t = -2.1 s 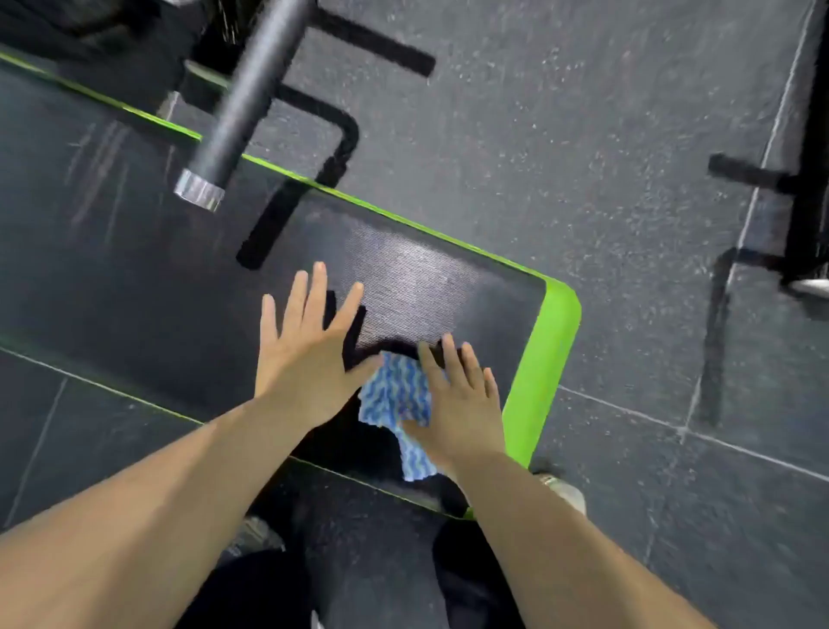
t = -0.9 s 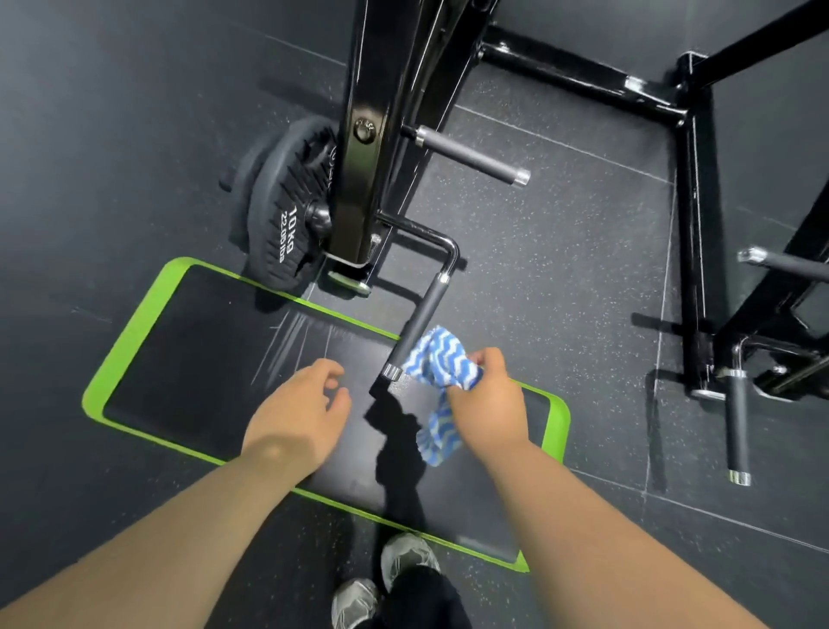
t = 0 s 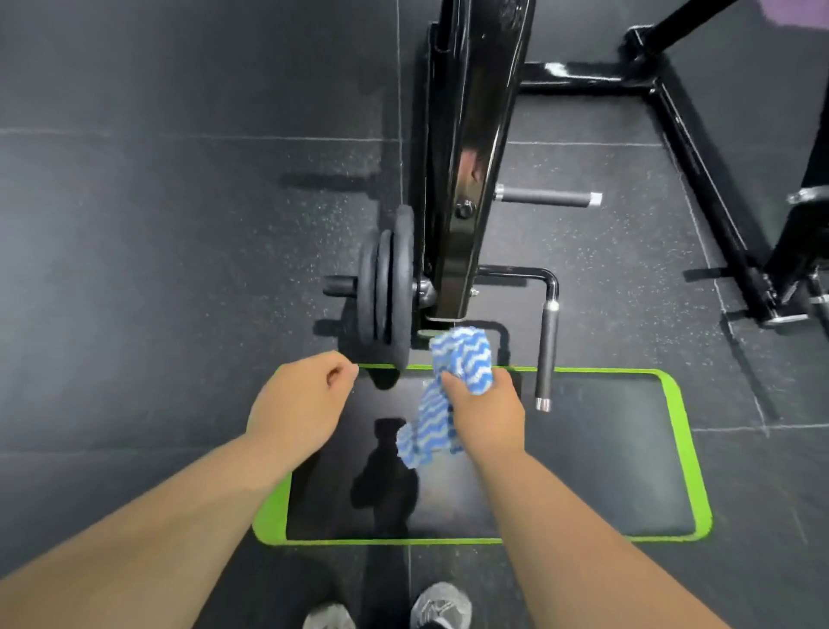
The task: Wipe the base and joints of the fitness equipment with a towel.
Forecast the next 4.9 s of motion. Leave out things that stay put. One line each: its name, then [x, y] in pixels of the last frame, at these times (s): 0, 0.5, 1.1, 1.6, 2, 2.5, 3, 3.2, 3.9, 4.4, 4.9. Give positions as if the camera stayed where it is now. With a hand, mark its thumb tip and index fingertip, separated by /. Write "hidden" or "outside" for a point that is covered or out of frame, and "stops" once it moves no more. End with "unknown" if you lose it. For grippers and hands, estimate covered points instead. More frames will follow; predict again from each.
blue and white zigzag towel: [449, 380] [482, 146] outside outside outside outside outside outside outside outside outside
left hand: [347, 363]/[347, 382] [339, 126]/[336, 156] outside outside outside outside outside outside outside outside outside
right hand: [453, 373]/[469, 379] [468, 169]/[482, 172] outside outside outside outside outside outside outside outside outside

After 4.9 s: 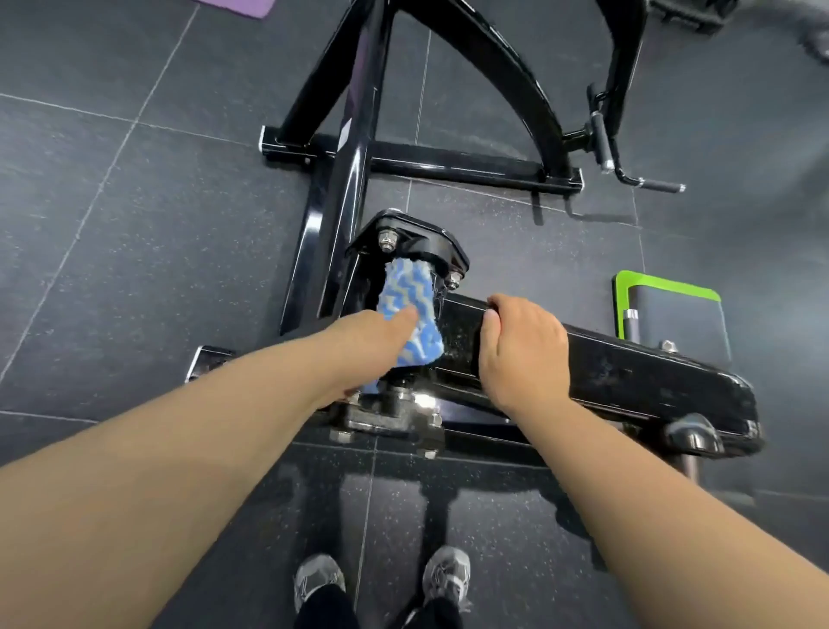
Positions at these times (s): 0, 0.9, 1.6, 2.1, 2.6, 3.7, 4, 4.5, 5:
blue and white zigzag towel: [411, 311] [381, 323] [442, 297] [532, 330] [535, 307] [491, 316] [525, 342] [503, 362] [537, 367]
left hand: [409, 308]/[394, 355] [408, 300]/[411, 335] [445, 314]/[417, 308] [533, 347]/[536, 285] [404, 290]/[405, 262] [402, 280]/[390, 276] [402, 287]/[391, 284] [401, 308]/[389, 286] [401, 304]/[385, 286]
right hand: [496, 308]/[492, 326] [493, 313]/[489, 312] [494, 313]/[491, 309] [626, 292]/[607, 269] [536, 316]/[522, 315] [472, 360]/[462, 319] [496, 392]/[499, 340] [522, 400]/[463, 378] [545, 417]/[508, 401]

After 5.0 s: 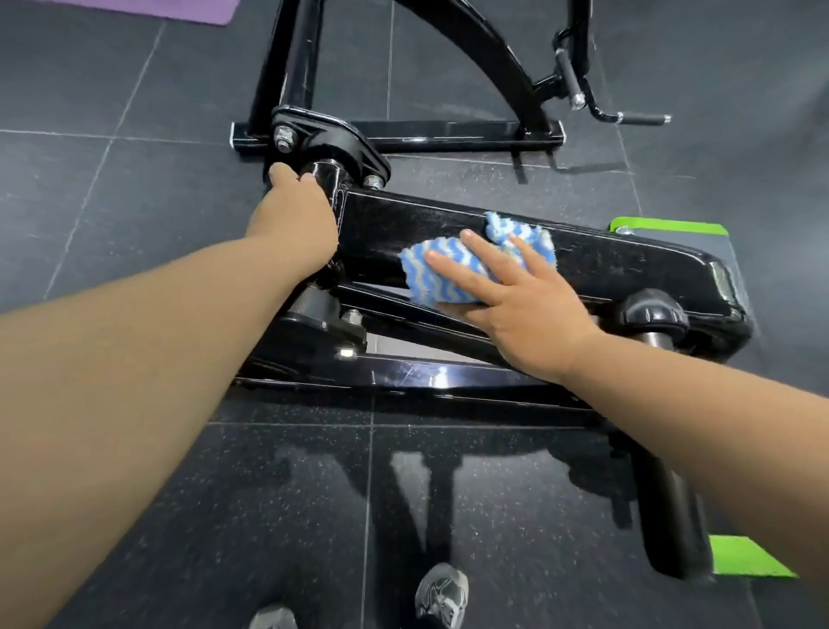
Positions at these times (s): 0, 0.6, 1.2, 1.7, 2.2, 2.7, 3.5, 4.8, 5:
blue and white zigzag towel: [469, 263] [470, 252] [415, 192] [374, 219] [382, 204] [447, 214] [581, 252] [499, 231] [593, 246]
left hand: [296, 199]/[286, 190] [324, 188]/[333, 166] [314, 175]/[297, 198] [318, 176]/[302, 196] [318, 177]/[300, 199] [328, 191]/[321, 167] [575, 244]/[541, 241] [519, 198]/[493, 238] [599, 228]/[600, 254]
right hand: [484, 316]/[444, 307] [474, 293]/[426, 262] [390, 189]/[373, 203] [367, 191]/[374, 207] [378, 176]/[383, 202] [443, 254]/[417, 219] [689, 234]/[659, 230] [671, 225]/[670, 257] [671, 228]/[685, 258]

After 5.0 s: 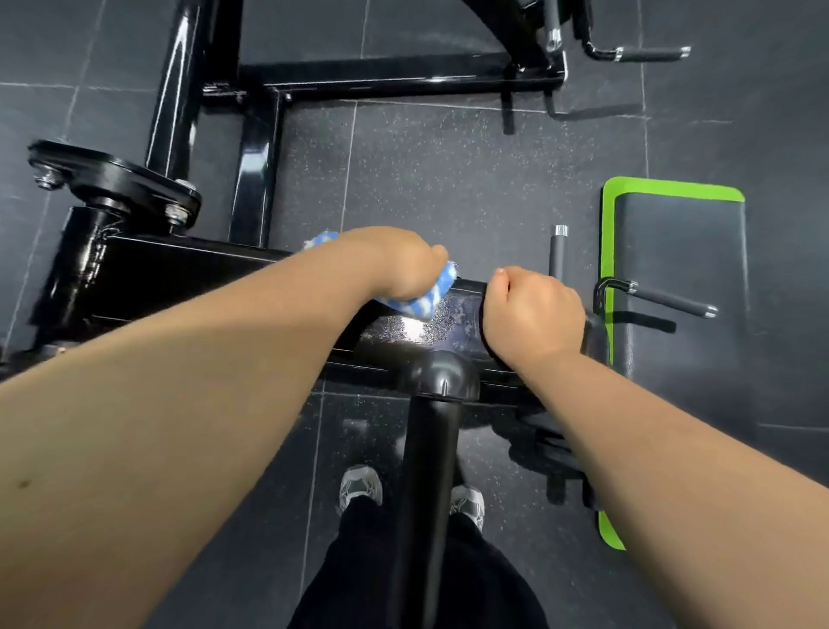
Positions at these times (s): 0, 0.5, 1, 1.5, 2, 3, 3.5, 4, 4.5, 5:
blue and white zigzag towel: [408, 288] [436, 294] [408, 282] [376, 323] [360, 364] [196, 309] [191, 324] [41, 402] [0, 377] [21, 397]
left hand: [424, 264]/[409, 300] [466, 246]/[433, 282] [440, 273]/[421, 285] [391, 354]/[403, 304] [363, 386]/[381, 365] [223, 326]/[208, 287] [206, 336]/[201, 288] [74, 394]/outside [0, 392]/outside [52, 388]/outside
right hand: [508, 267]/[510, 307] [508, 265]/[511, 306] [511, 267]/[512, 307] [508, 284]/[504, 298] [493, 299]/[489, 283] [388, 265]/[394, 252] [379, 269]/[383, 255] [98, 350]/[65, 306] [55, 337]/[12, 294] [52, 336]/[10, 296]

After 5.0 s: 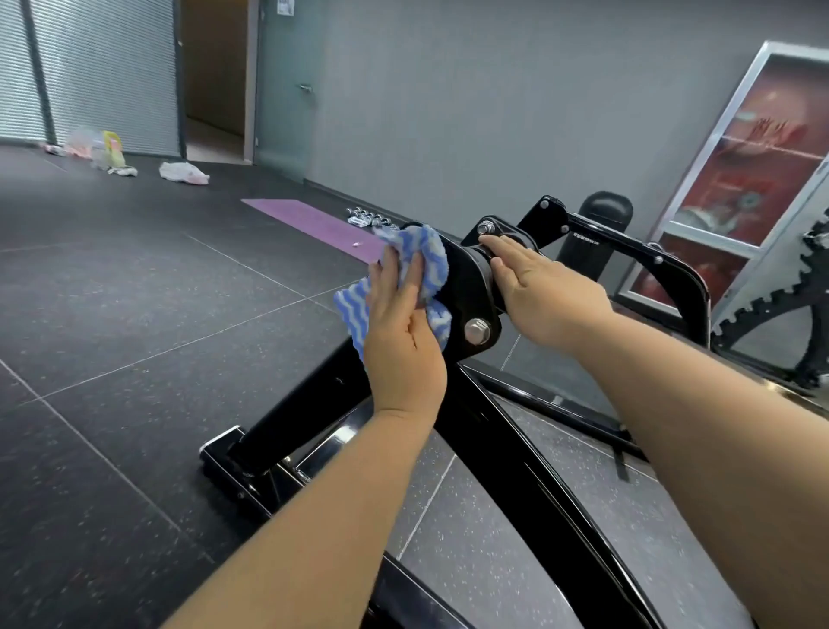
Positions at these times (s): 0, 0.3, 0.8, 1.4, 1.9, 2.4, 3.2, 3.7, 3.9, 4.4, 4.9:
blue and white zigzag towel: [399, 283] [354, 279] [381, 301] [395, 293] [423, 241] [451, 250] [475, 243] [451, 243] [468, 249] [488, 242] [481, 231]
left hand: [407, 299]/[403, 244] [348, 284]/[342, 275] [395, 302]/[366, 270] [412, 292]/[389, 244] [460, 243]/[473, 224] [423, 213]/[423, 207] [398, 218]/[425, 244] [390, 222]/[424, 235] [400, 228]/[429, 231] [395, 232]/[425, 236] [403, 231]/[428, 249]
right hand: [494, 253]/[478, 228] [495, 252]/[477, 228] [496, 252]/[478, 231] [495, 252]/[478, 229] [505, 251]/[492, 255] [441, 275]/[443, 220] [487, 266]/[487, 251] [498, 270]/[463, 236] [513, 291]/[484, 257] [531, 279]/[500, 268] [486, 259]/[471, 239]

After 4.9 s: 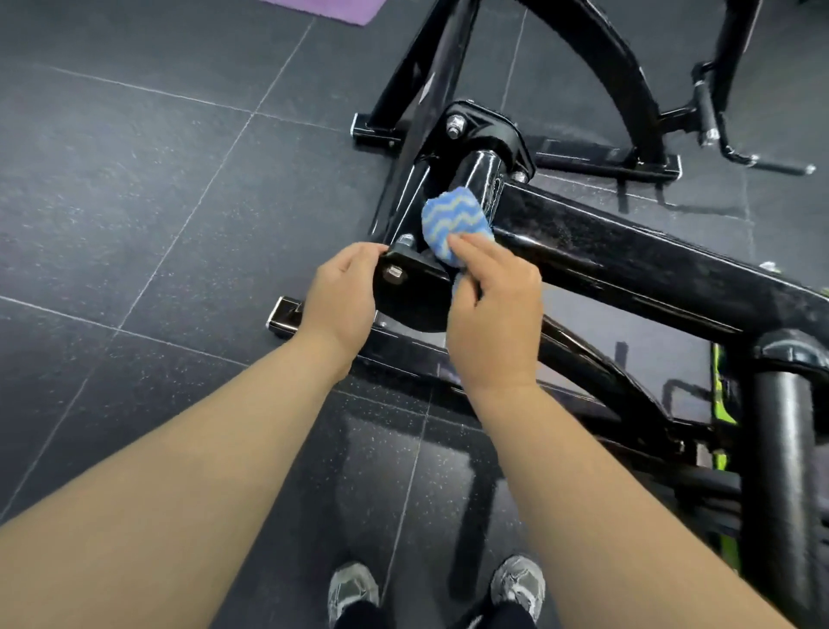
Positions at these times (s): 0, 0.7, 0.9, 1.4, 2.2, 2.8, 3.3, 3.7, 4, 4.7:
blue and white zigzag towel: [457, 227] [496, 276] [492, 302] [487, 340] [485, 330] [467, 329] [420, 345] [404, 321] [367, 287] [435, 171]
left hand: [376, 247]/[407, 252] [371, 247]/[403, 267] [369, 248]/[398, 265] [366, 250]/[398, 264] [370, 245]/[404, 263] [362, 285]/[350, 251] [434, 356]/[438, 353] [386, 303]/[391, 305] [366, 303]/[372, 285] [430, 202]/[440, 196]
right hand: [468, 271]/[448, 235] [507, 287]/[481, 284] [508, 308]/[490, 320] [510, 334]/[512, 338] [488, 329]/[491, 304] [481, 323]/[463, 302] [440, 327]/[414, 336] [505, 230]/[489, 217] [531, 167]/[530, 192] [537, 179]/[529, 188]

